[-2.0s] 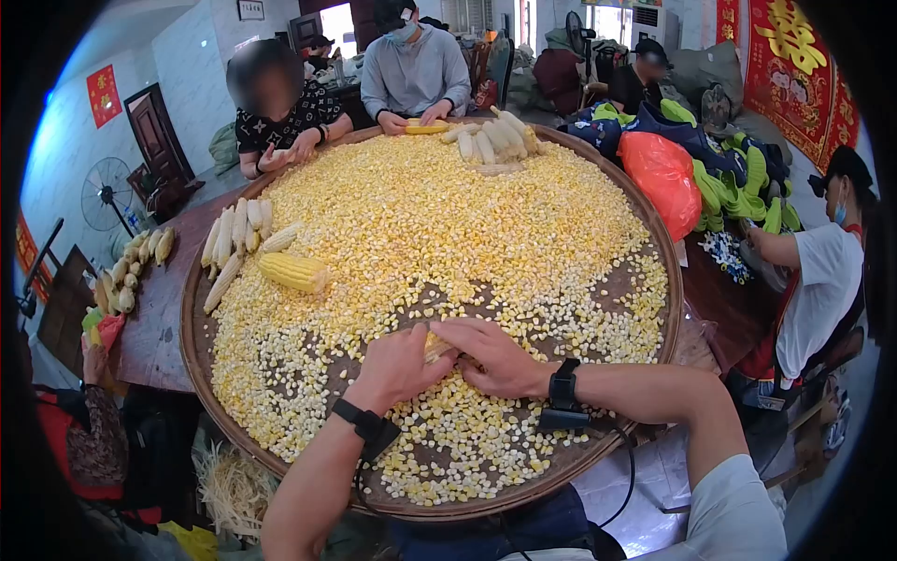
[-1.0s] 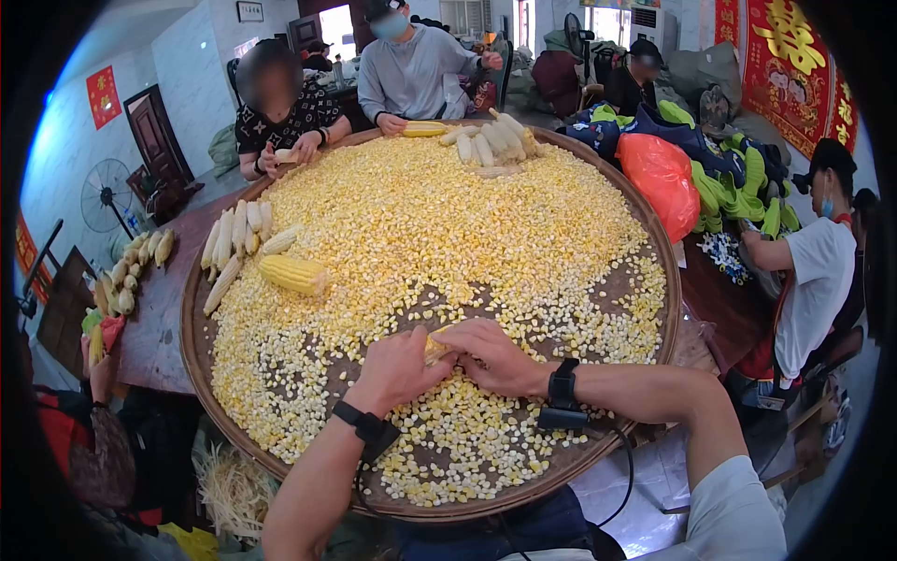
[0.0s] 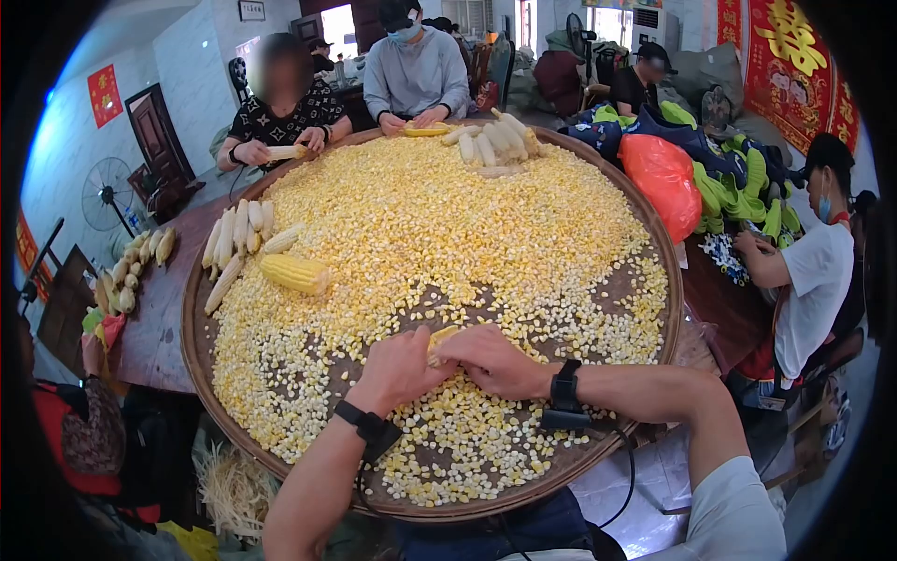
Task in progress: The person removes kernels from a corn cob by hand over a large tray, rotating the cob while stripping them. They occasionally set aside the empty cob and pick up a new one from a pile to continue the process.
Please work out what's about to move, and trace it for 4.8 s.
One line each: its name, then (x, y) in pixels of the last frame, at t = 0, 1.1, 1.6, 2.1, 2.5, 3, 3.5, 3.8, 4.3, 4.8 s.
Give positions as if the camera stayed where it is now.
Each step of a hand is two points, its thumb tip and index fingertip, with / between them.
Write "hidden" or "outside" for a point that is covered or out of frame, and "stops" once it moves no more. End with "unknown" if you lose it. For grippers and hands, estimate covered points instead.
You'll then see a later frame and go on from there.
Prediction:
left hand: (453, 362)/(421, 346) (454, 362)/(422, 344) (455, 362)/(423, 344) (456, 361)/(423, 344) (454, 361)/(422, 344) (454, 369)/(425, 341) (456, 369)/(432, 323) (467, 373)/(439, 317) (449, 362)/(425, 341) (452, 357)/(420, 344)
right hand: (464, 362)/(436, 345) (463, 370)/(437, 341) (463, 372)/(437, 342) (463, 371)/(439, 345) (464, 370)/(441, 334) (464, 373)/(441, 353) (464, 372)/(449, 357) (466, 364)/(449, 331) (484, 342)/(468, 315) (469, 357)/(446, 334)

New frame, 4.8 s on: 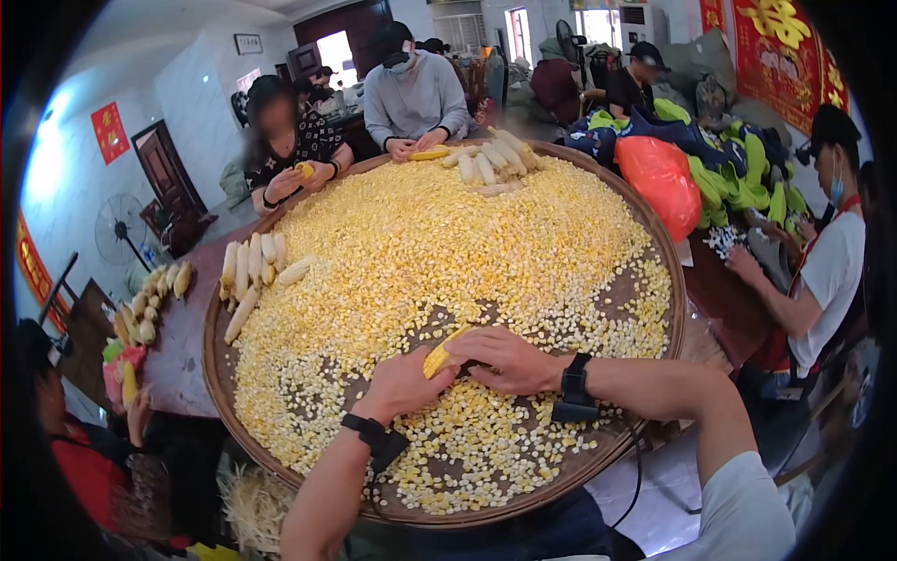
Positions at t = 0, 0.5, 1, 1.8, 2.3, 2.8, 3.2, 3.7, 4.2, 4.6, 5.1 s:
right hand: (473, 372)/(448, 351) (473, 364)/(455, 327) (470, 376)/(448, 343) (472, 373)/(448, 339) (471, 377)/(450, 350) (471, 374)/(448, 350) (471, 371)/(454, 352) (471, 371)/(454, 350) (470, 374)/(447, 348) stops

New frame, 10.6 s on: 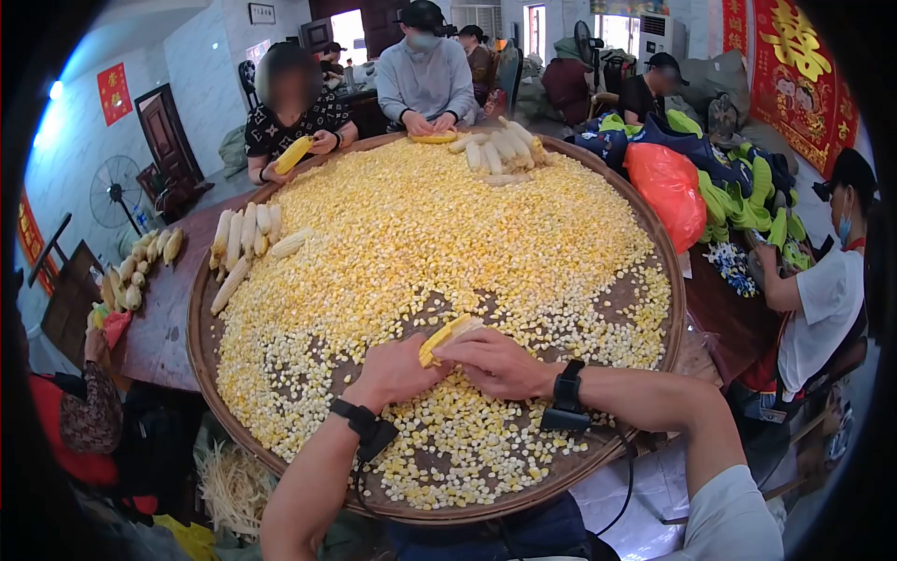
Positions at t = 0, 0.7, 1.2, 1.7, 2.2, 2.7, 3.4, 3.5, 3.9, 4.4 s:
partly shelled yellow corn cob: (446, 339) (447, 340) (446, 340) (381, 269) (382, 270) (393, 289) (404, 296) (402, 295) (403, 300) (482, 370)
left hand: (450, 366)/(421, 350) (456, 374)/(423, 353) (449, 379)/(426, 353) (384, 281)/(375, 296) (383, 288)/(355, 300) (394, 308)/(366, 312) (404, 317)/(376, 318) (401, 315)/(374, 317) (404, 322)/(377, 321) (477, 395)/(443, 379)
right hand: (468, 366)/(438, 354) (465, 361)/(442, 350) (470, 367)/(449, 358) (491, 423)/(448, 397) (470, 423)/(427, 399) (559, 267)/(539, 247) (563, 279)/(562, 283) (571, 259)/(571, 265) (589, 215)/(589, 212) (505, 374)/(483, 335)

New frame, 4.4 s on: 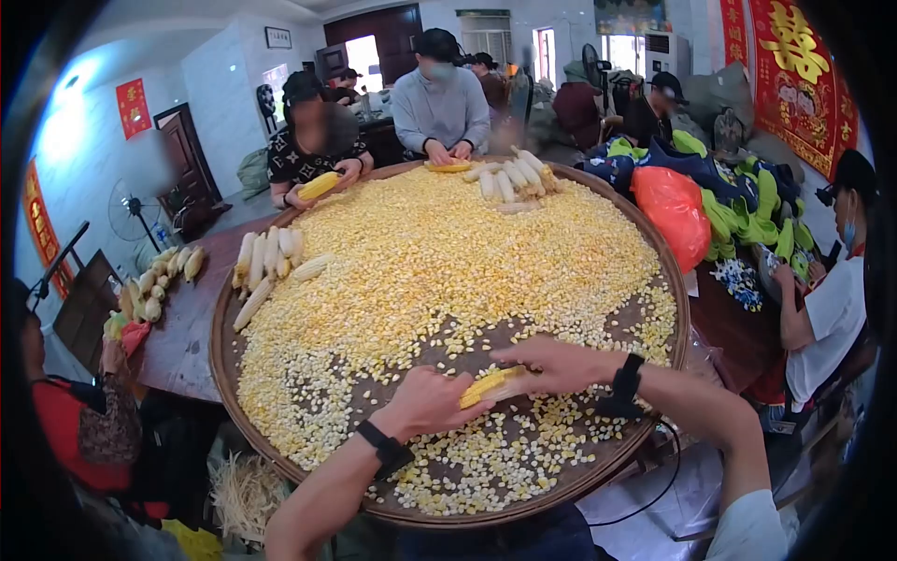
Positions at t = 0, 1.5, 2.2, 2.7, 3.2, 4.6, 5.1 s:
partly shelled yellow corn cob: (493, 386) (467, 386) stops
left hand: (489, 408)/(457, 394) (448, 413)/(442, 386) (268, 409)/(271, 414) (263, 373)/(263, 345) (336, 429)/(327, 433) (291, 369)/(291, 351) (338, 370)/(330, 345)
right hand: (515, 388)/(495, 353) (486, 393)/(481, 372) stops

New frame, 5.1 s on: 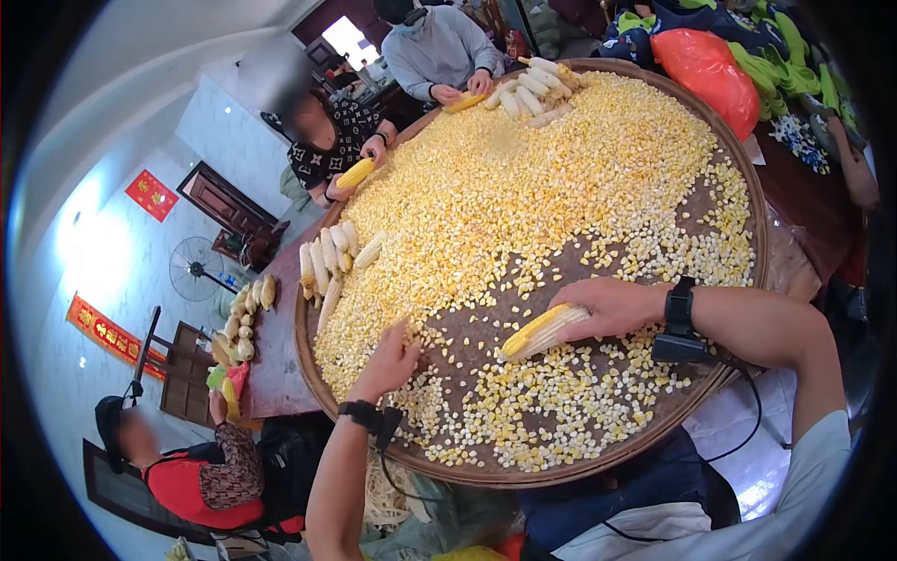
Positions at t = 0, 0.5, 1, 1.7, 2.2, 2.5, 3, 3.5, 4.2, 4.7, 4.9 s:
partly shelled yellow corn cob: (545, 331) (546, 335) (541, 323) (546, 317) (540, 314) stops
left hand: (416, 345)/(404, 322) (527, 357)/(509, 303) (544, 342)/(522, 322) (547, 335)/(516, 326) (548, 325)/(521, 318) (548, 323)/(521, 321) (550, 326)/(523, 316) stops
right hand: (561, 340)/(556, 315) (563, 342)/(552, 314) (563, 330)/(549, 300) (560, 323)/(551, 289) (563, 318)/(539, 294) (562, 315)/(535, 294) (562, 321)/(531, 297) (561, 329)/(532, 303) (563, 332)/(530, 306) (565, 322)/(537, 303) (565, 321)/(537, 305)

